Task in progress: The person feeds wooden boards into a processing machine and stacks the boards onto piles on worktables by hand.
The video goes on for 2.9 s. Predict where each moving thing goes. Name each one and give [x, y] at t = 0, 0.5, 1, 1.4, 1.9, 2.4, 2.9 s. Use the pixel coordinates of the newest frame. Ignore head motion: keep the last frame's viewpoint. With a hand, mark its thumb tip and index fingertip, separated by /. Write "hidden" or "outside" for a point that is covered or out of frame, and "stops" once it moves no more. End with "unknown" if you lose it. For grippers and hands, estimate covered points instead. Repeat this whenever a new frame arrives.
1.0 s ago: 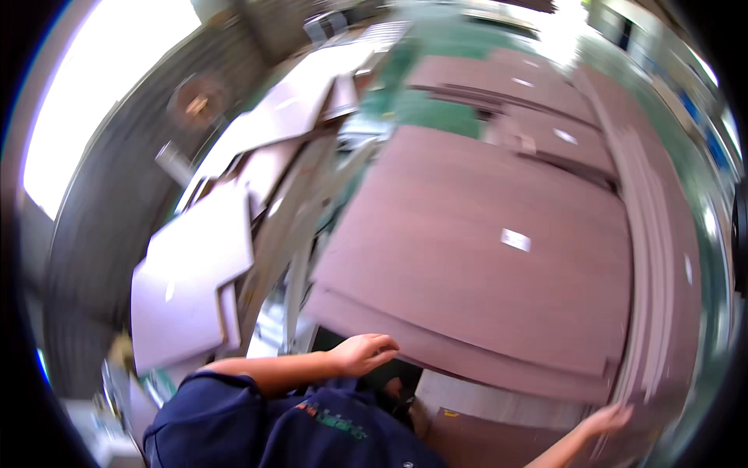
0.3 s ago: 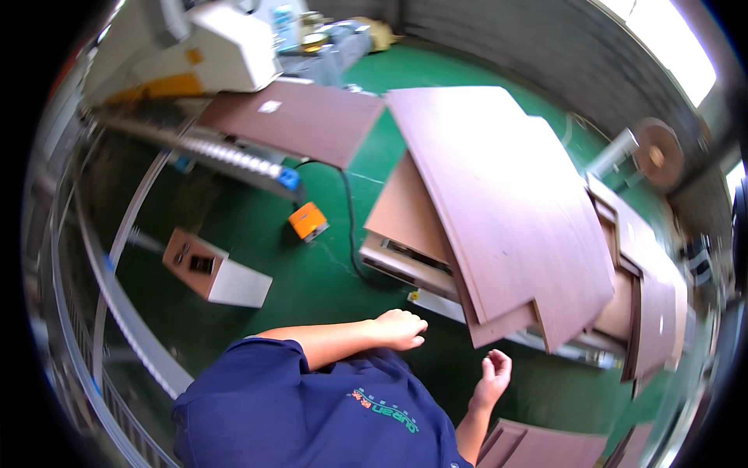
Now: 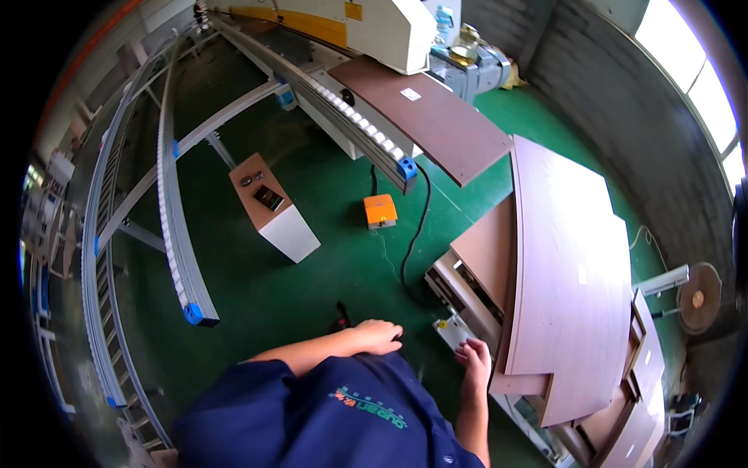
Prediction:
narrow brown wooden board with white label: [423, 117] [423, 117] [416, 124] [449, 193] [493, 420] outside outside
left hand: [399, 348]/[396, 339] [364, 321]/[359, 317] [384, 178]/[397, 186] [402, 172]/[420, 178] [484, 353]/[495, 366] outside outside
right hand: [467, 346]/[468, 339] [482, 196]/[476, 201] [484, 209]/[483, 207] [472, 301]/[479, 294] outside outside outside

